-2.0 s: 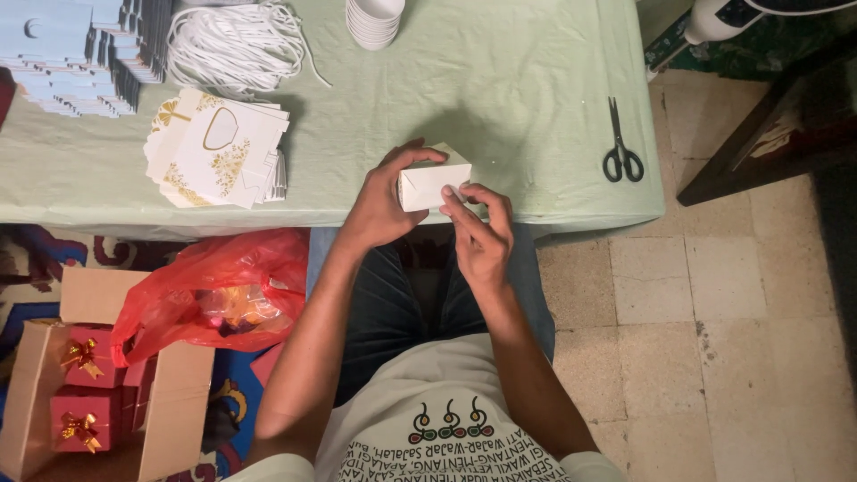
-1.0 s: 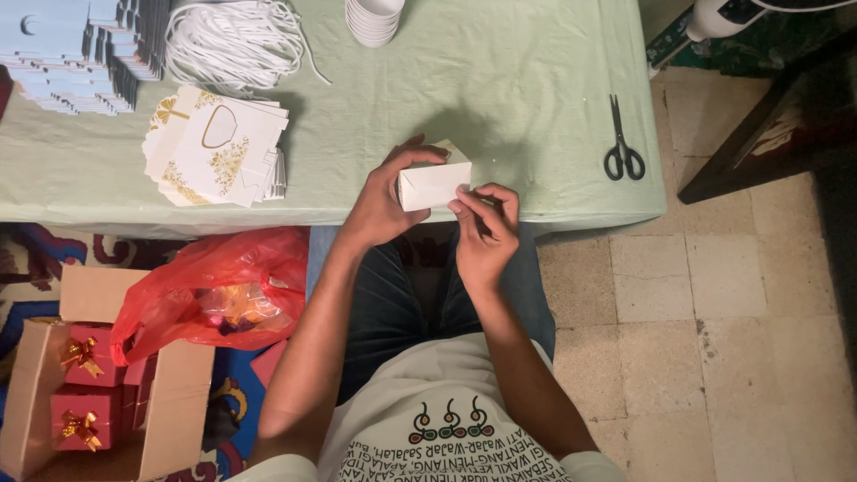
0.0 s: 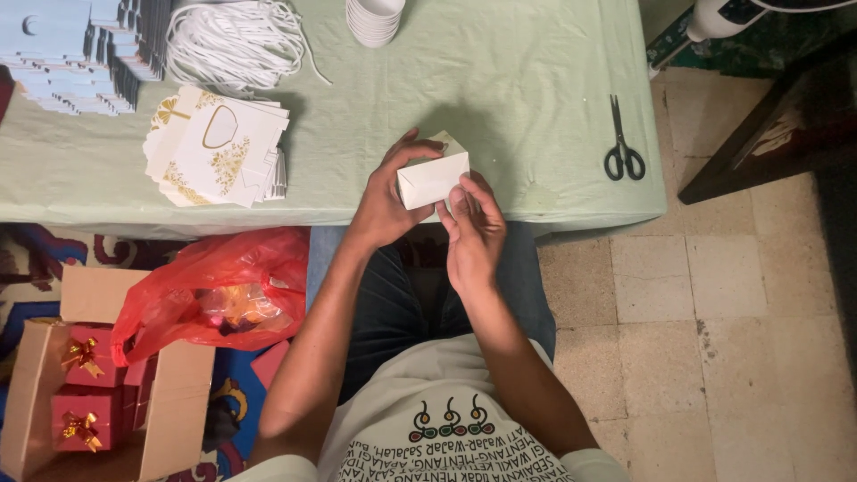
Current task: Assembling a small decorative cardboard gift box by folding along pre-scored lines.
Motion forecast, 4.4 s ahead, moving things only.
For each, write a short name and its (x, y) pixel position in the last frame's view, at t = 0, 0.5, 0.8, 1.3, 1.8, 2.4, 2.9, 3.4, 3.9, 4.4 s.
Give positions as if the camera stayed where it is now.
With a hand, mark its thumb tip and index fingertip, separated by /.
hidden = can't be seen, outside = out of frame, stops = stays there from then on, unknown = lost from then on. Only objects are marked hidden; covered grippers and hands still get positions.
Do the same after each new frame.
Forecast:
white and gold cardboard gift box: (434, 174) (437, 172) (432, 174) (442, 178) (444, 177) (439, 181) (452, 184) (434, 208) stops
left hand: (436, 204)/(444, 155) (445, 205)/(447, 155) (441, 206)/(442, 159) (448, 207)/(451, 161) (449, 207)/(455, 160) (451, 215)/(447, 153) (463, 245)/(460, 148) (453, 248)/(439, 158) stops
right hand: (453, 192)/(457, 177) (458, 185)/(470, 184) (457, 186)/(460, 186) (469, 184)/(483, 164) (463, 184)/(477, 157) (467, 190)/(483, 146) (488, 185)/(489, 171) (455, 188)/(457, 185) (457, 192)/(454, 191) (452, 192)/(449, 186)

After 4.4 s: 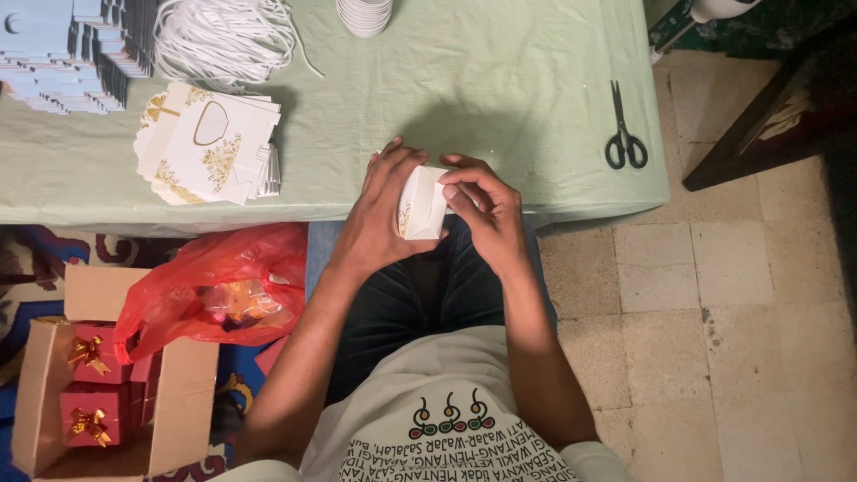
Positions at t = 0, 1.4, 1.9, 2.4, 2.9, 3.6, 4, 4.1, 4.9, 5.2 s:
right hand: (448, 186)/(444, 181) (449, 184)/(453, 181) (449, 190)/(454, 186) (451, 179)/(460, 167) (447, 189)/(439, 174) stops

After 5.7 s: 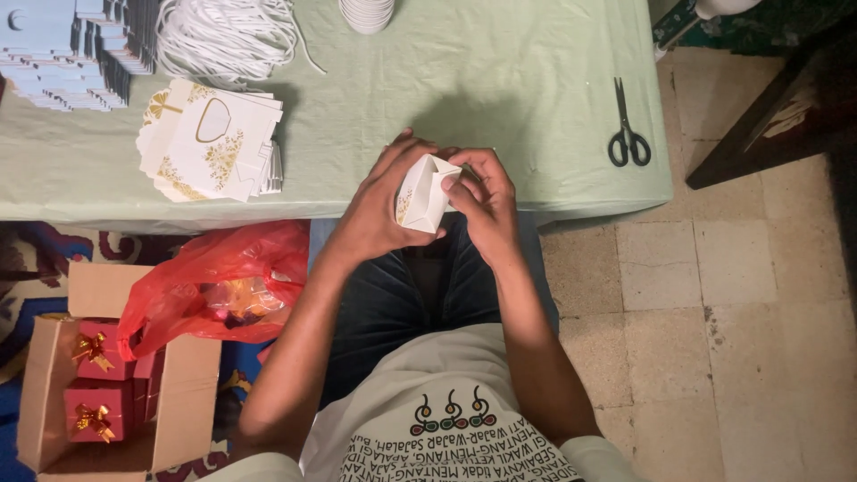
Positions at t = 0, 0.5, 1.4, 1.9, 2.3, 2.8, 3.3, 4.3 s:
white and gold cardboard gift box: (424, 193) (433, 192) (436, 192) (438, 193) (440, 194) (440, 195) (429, 192) (455, 178)
left hand: (447, 240)/(439, 149) (444, 230)/(442, 147) (449, 231)/(442, 148) (462, 234)/(440, 145) (460, 236)/(432, 140) (457, 233)/(432, 141) (446, 237)/(421, 139) (395, 219)/(409, 216)
right hand: (445, 179)/(453, 163) (447, 178)/(457, 156) (459, 174)/(454, 138) (452, 170)/(442, 137) (445, 173)/(443, 141) (442, 169)/(442, 141) (446, 184)/(457, 145) (501, 167)/(466, 169)

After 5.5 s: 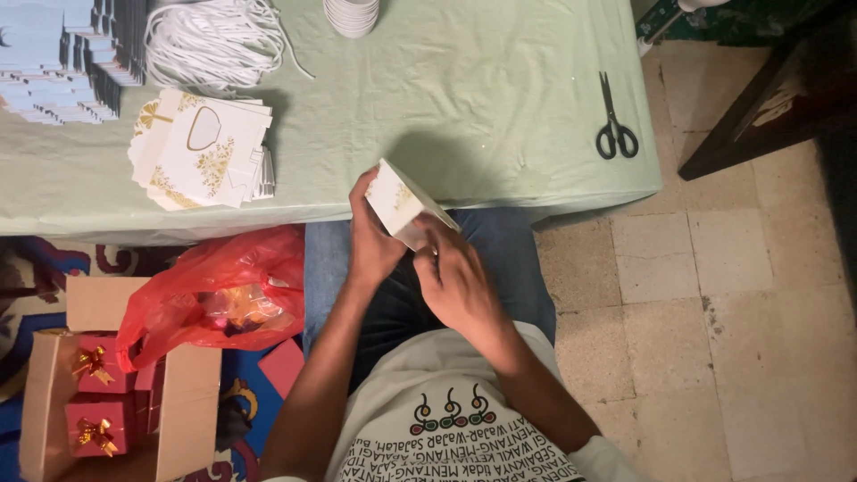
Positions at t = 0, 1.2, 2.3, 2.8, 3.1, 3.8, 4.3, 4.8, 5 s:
white and gold cardboard gift box: (406, 206) (441, 224) (454, 236) (445, 234) (403, 206) (450, 142) (440, 113) stops
left hand: (423, 224)/(369, 170) (459, 238)/(406, 171) (460, 242)/(426, 198) (431, 220)/(413, 195) (356, 165)/(373, 163) (377, 148)/(380, 131) (406, 116)/(400, 94) (416, 106)/(404, 108) (409, 102)/(404, 107)
right hand: (420, 242)/(410, 219) (513, 218)/(457, 215) (542, 207)/(438, 203) (506, 205)/(428, 207) (468, 222)/(437, 211) (446, 172)/(471, 131) (434, 144)/(460, 107) (461, 110)/(471, 106) (474, 108)/(476, 116)

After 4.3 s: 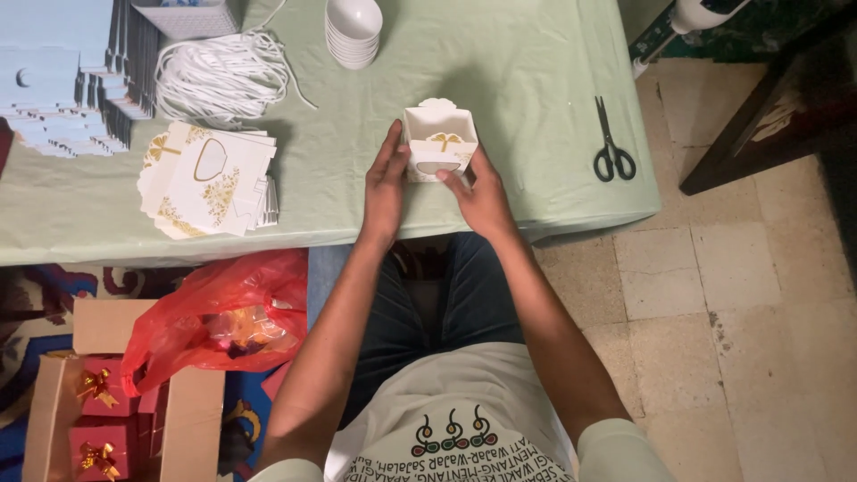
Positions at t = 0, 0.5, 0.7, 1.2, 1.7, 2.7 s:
white and gold cardboard gift box: (439, 141) (435, 143) (441, 141) (435, 140) (444, 124) (432, 133)
left hand: (406, 144)/(400, 122) (415, 135)/(404, 136) (408, 131)/(404, 135) (400, 136)/(388, 126) (417, 156)/(410, 129) (420, 162)/(395, 126)
right hand: (434, 170)/(459, 133) (460, 138)/(470, 133) (472, 136)/(474, 143) (476, 140)/(476, 146) (468, 140)/(476, 123) (460, 158)/(466, 145)

